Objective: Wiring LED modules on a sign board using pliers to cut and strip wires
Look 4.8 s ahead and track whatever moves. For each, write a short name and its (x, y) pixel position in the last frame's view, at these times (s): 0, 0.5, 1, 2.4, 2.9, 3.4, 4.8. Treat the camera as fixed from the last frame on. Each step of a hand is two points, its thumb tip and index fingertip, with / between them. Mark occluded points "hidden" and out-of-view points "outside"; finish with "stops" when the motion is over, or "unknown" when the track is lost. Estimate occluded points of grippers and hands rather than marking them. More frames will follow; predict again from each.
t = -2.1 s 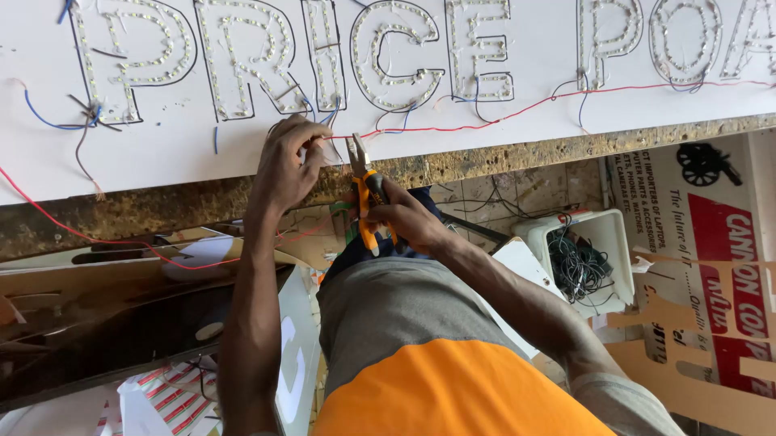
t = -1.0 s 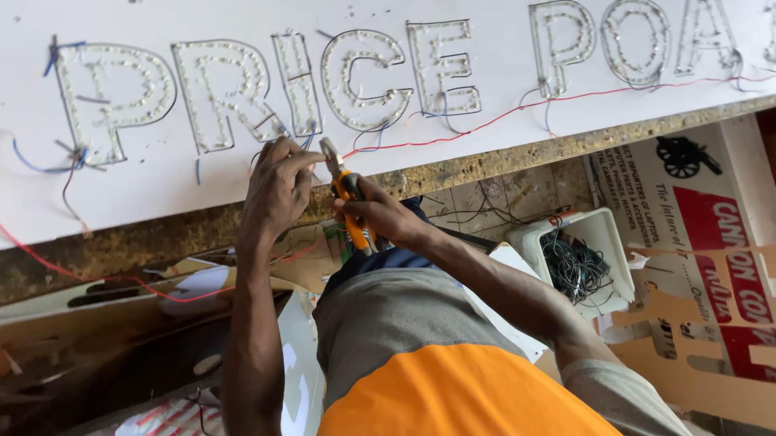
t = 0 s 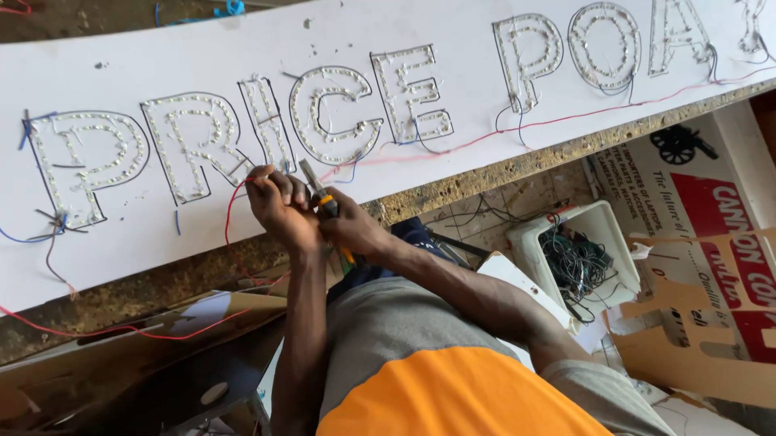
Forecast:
orange-handled pliers: (325, 202) (327, 193) (335, 185) (402, 185) (404, 197) stops
long red wire: (291, 178) (295, 178) (303, 176) (313, 167) (310, 167) (310, 175) (308, 176)
left hand: (256, 175)/(269, 169) (272, 168)/(279, 169) (303, 179)/(304, 174) stops
right hand: (321, 230)/(309, 208) (324, 218)/(319, 194) (327, 210)/(319, 183) (402, 194)/(400, 178) (341, 217)/(332, 203) (320, 216)/(315, 219) (327, 214)/(310, 212)

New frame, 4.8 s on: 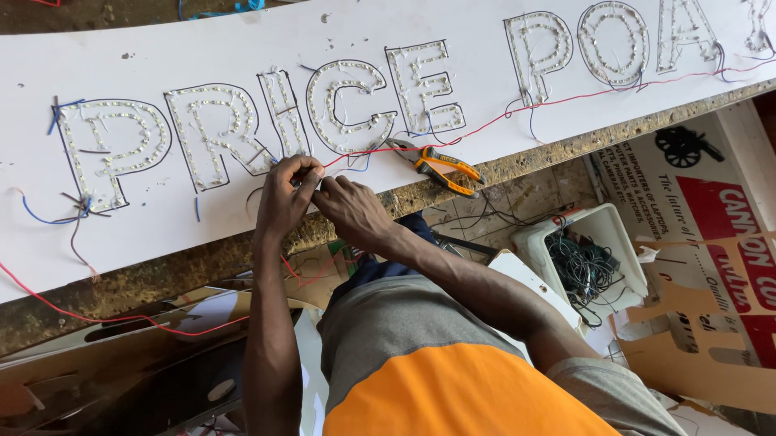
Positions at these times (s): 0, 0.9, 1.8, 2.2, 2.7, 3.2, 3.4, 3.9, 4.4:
left hand: (320, 164)/(320, 169) (329, 175)/(326, 175) (320, 182)/(322, 177) (318, 184)/(322, 174) (315, 175)/(316, 167) (313, 171)/(313, 163) (315, 170)/(313, 164) (317, 167)/(320, 162) (310, 168)/(315, 163)
right hand: (342, 205)/(326, 203) (350, 199)/(345, 192) (320, 174)/(324, 179) (326, 162)/(328, 168) (311, 157)/(315, 158) (319, 148)/(326, 153) (316, 147)/(323, 152) (321, 156)/(324, 160) (361, 189)/(357, 173)

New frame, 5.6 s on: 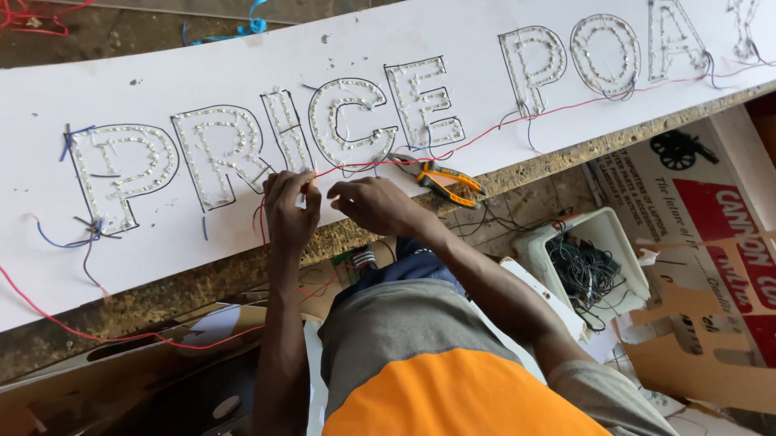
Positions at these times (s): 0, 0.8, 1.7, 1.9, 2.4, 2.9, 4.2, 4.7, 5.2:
left hand: (308, 181)/(315, 175) (307, 177)/(315, 178) (311, 177)/(317, 186) (309, 178)/(314, 188) (315, 184)/(318, 192) (317, 184)/(320, 185) stops
right hand: (338, 204)/(333, 197) (322, 194)/(316, 192) (313, 175)/(304, 153) (315, 178)/(304, 163) (329, 179)/(325, 183) (333, 183)/(336, 188) (314, 172)/(319, 177) stops

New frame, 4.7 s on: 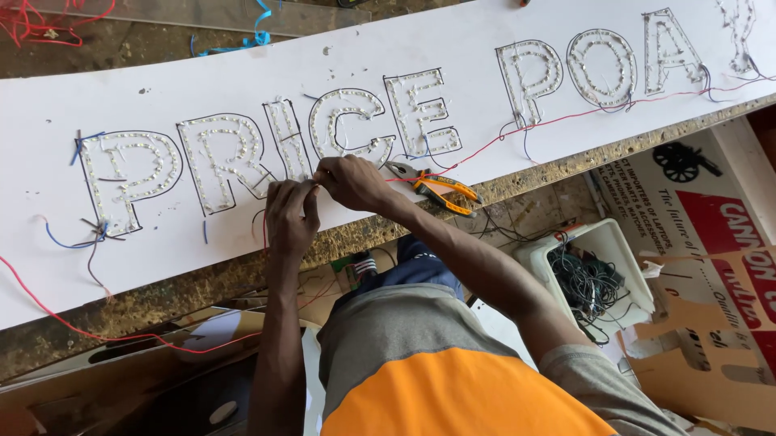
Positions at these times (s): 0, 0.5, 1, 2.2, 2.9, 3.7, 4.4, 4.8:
right hand: (316, 175)/(324, 180) (318, 177)/(318, 179) (314, 187)/(323, 183) (319, 173)/(309, 161) (326, 187)/(322, 188) (326, 186)/(321, 178) (319, 178)/(330, 186) (333, 167)/(336, 174)

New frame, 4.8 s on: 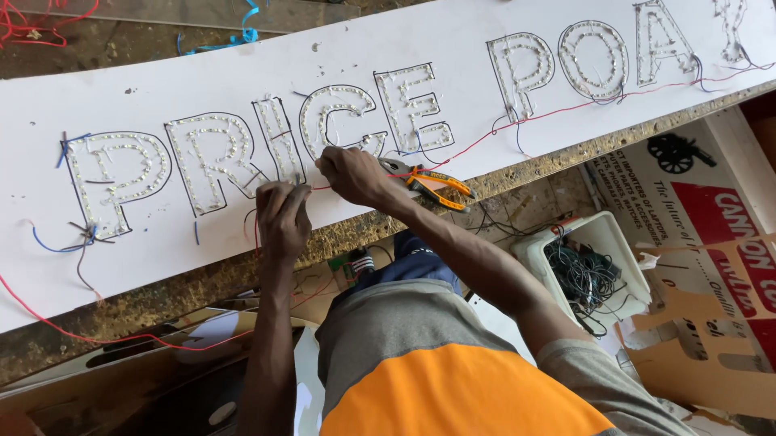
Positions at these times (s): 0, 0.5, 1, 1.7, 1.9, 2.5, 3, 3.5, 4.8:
right hand: (324, 166)/(328, 173) (315, 185)/(313, 189) (317, 184)/(317, 199) (311, 182)/(317, 185) (311, 182)/(320, 182) (312, 183)/(316, 188) (313, 188)/(318, 191) (314, 178)/(314, 180) (311, 189)/(314, 187)

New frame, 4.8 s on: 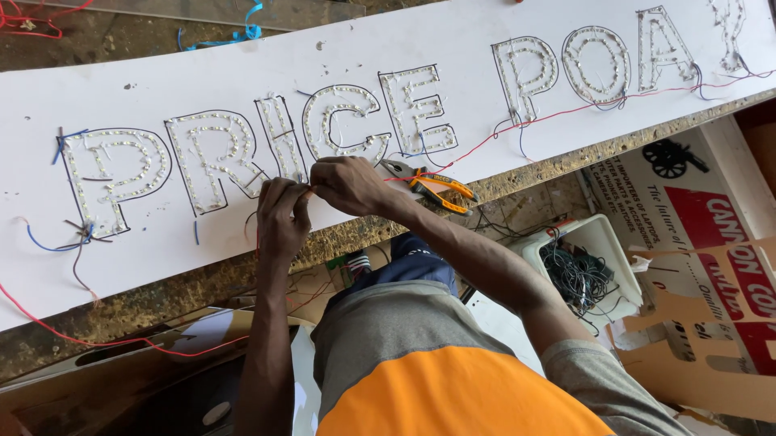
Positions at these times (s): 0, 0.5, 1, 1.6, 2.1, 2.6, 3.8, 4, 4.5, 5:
orange-handled pliers: (427, 182) (427, 182) (427, 182) (427, 182) (427, 182) (427, 182) (409, 227) (402, 223) (339, 206) (300, 205)
right hand: (314, 189)/(317, 188) (316, 189)/(322, 188) (319, 187)/(314, 195) (318, 186)/(316, 190) (321, 189)/(323, 190) (367, 165)/(366, 164) (415, 227)/(404, 206) (404, 225)/(376, 206) (336, 210)/(329, 190) (319, 194)/(307, 180)

